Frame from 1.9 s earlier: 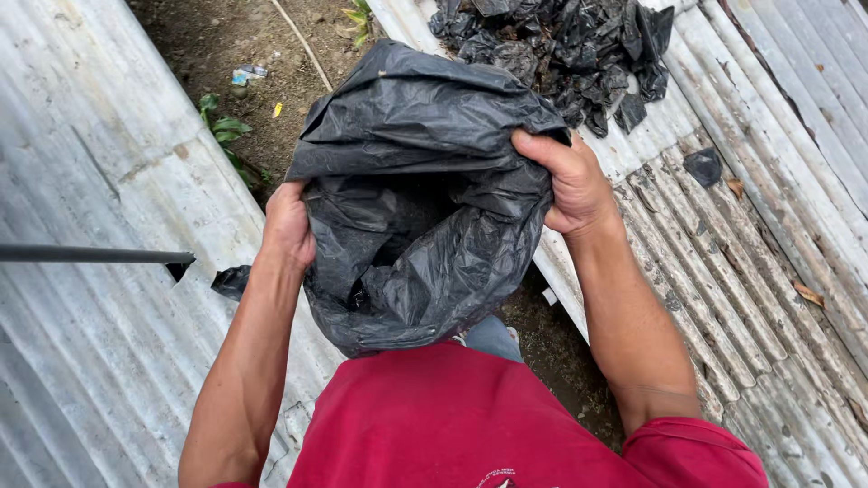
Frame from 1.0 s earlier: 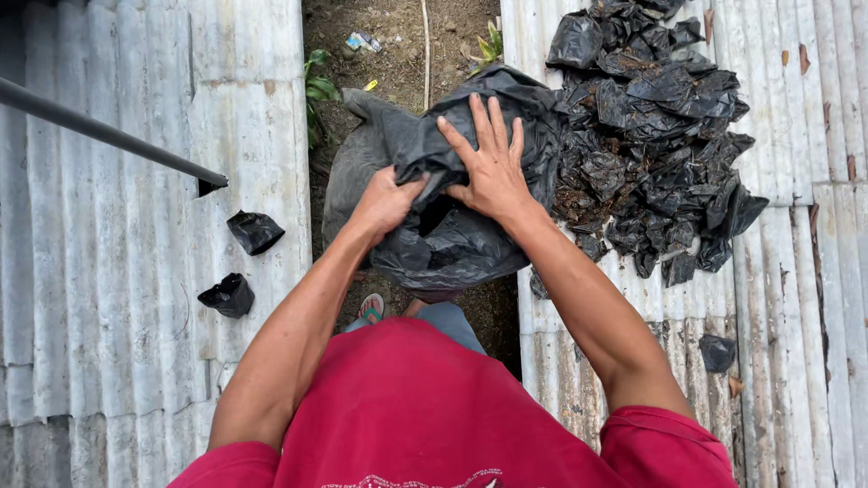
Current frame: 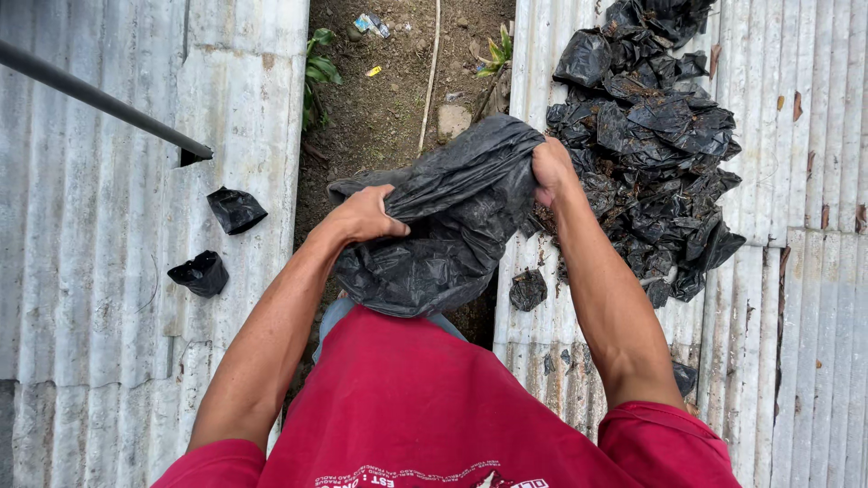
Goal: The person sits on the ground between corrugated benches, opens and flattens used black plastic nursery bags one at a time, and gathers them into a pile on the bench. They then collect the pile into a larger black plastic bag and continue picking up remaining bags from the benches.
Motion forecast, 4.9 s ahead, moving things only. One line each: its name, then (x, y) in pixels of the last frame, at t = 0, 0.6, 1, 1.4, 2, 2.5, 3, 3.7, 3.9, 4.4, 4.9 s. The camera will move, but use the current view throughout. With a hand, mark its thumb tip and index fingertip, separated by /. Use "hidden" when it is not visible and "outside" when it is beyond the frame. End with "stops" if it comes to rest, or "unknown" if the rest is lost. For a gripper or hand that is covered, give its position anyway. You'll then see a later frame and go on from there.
large black plastic bag: (437, 217) (417, 207) (415, 196) (423, 193) (422, 197) (414, 178) (427, 188) (459, 154) (448, 145) (397, 134) outside
left hand: (411, 228)/(396, 186) (358, 164)/(376, 162) (350, 161)/(361, 164) (388, 216)/(390, 161) (364, 160)/(380, 167) (331, 138)/(355, 138) (349, 145)/(384, 144) (414, 206)/(431, 205) (400, 215)/(406, 198) (322, 73)/(328, 65) outside
right hand: (519, 136)/(504, 134) (502, 149)/(497, 150) (485, 150)/(476, 126) (488, 122)/(477, 118) (482, 124)/(508, 87) (441, 278)/(442, 198) (452, 275)/(471, 183) (508, 134)/(531, 118) (519, 130)/(521, 109) (481, 132)/(476, 126) (372, 7)/outside

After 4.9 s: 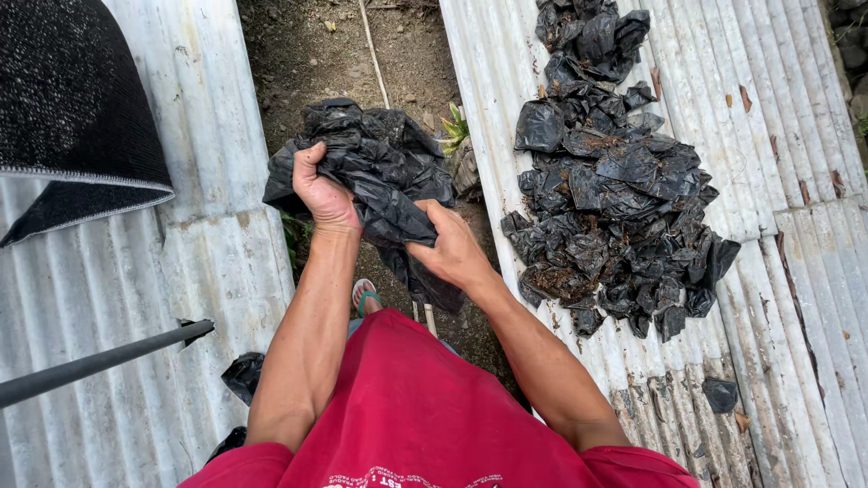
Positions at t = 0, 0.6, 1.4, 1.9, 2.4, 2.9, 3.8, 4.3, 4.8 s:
large black plastic bag: (380, 183) (289, 119) (254, 92) (290, 30) outside outside outside outside outside
right hand: (412, 244)/(412, 210) (325, 194)/(318, 160) (350, 239)/(338, 209) (367, 55)/(377, 59) outside outside outside outside outside

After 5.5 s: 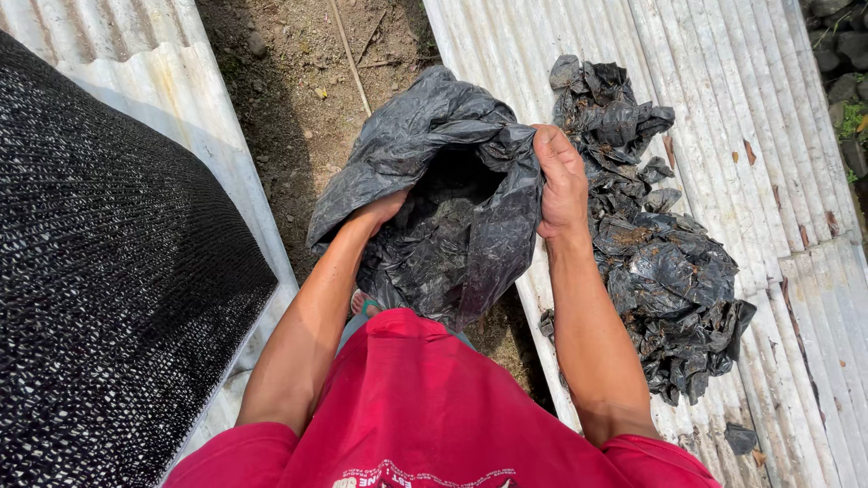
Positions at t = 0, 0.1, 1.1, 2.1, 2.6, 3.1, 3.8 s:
large black plastic bag: (434, 197) (438, 195) (415, 205) (422, 184) (411, 49) outside outside
left hand: (419, 170)/(417, 161) (418, 179)/(416, 164) (373, 203)/(378, 204) (305, 166)/(293, 171) outside outside (347, 198)/(334, 195)
right hand: (541, 133)/(522, 137) (554, 123)/(538, 129) (483, 186)/(491, 152) (527, 121)/(532, 107) outside outside (455, 208)/(458, 201)

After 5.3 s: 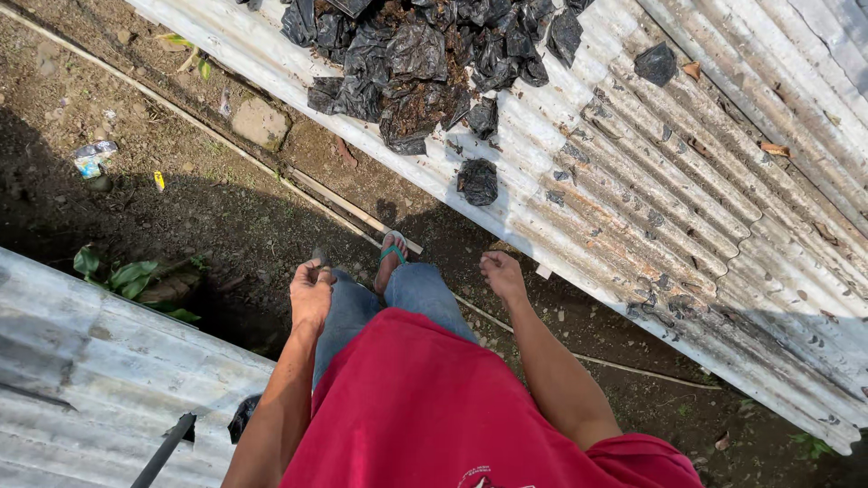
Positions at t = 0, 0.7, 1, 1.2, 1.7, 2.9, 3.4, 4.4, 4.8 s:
small black nursery bag: (477, 182) (462, 184) (450, 185) (454, 189) (439, 195) (480, 215) stops
small black nursery bag: (483, 118) (483, 118) (483, 118) (483, 118) (483, 118) (483, 118) (473, 114) (380, 165) (364, 171)
left hand: (330, 264)/(324, 256) (325, 277)/(319, 273) (340, 233)/(333, 225) (346, 221)/(341, 213) (362, 217)/(361, 209) (397, 210)/(395, 198) (375, 221)/(375, 211) (351, 204)/(352, 201) (336, 207)/(339, 204)
right hand: (479, 255)/(478, 251) (473, 194)/(480, 186) (449, 185)/(469, 170) (454, 186)/(475, 174) (459, 179)/(458, 169) (508, 203)/(516, 202) (441, 173)/(445, 166) (381, 200)/(383, 194) (368, 209)/(371, 193)

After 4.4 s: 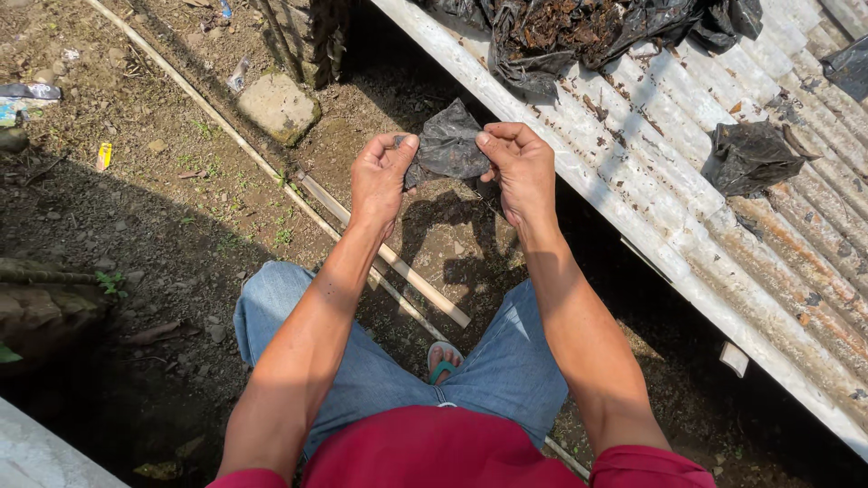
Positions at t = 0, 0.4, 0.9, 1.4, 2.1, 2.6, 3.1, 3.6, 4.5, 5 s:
small black nursery bag: (449, 145) (421, 151) (400, 185) (408, 192) (404, 203) (386, 197) (380, 197) (376, 189) hidden hidden
left hand: (415, 135)/(415, 138) (380, 141)/(385, 142) (360, 150)/(360, 153) (375, 186)/(378, 188) (377, 192)/(382, 214) (371, 183)/(386, 195) (372, 187)/(383, 182) (351, 190)/(365, 179) unknown
right hand: (480, 134)/(484, 129) (450, 148)/(457, 125) (423, 168)/(431, 134) (423, 162)/(426, 143) (405, 213)/(403, 200) (410, 213)/(402, 195) (391, 218)/(378, 200) (432, 138)/(430, 126) (312, 180)/(302, 174) (347, 212)/(341, 199)

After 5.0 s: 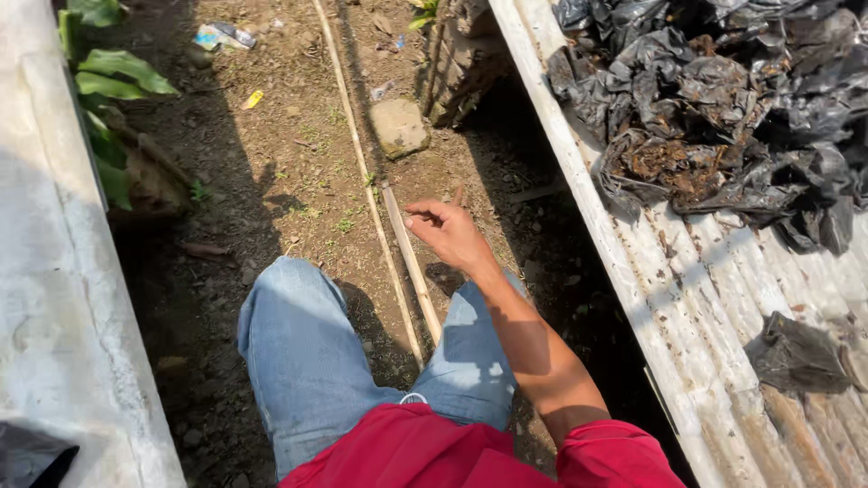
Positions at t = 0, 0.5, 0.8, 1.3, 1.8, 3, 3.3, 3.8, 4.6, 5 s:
small black nursery bag: hidden hidden (726, 198) (676, 207) (667, 223) (661, 236) (655, 236) (587, 241) (584, 235) (590, 210)
right hand: (408, 220)/(408, 208) (695, 162)/(691, 167) (728, 218)/(754, 187) (694, 201)/(702, 202) (693, 234)/(700, 231) (667, 265)/(671, 258) (643, 278)/(650, 271) (603, 286)/(630, 272) (637, 243)/(632, 240) (623, 259)/(624, 252)

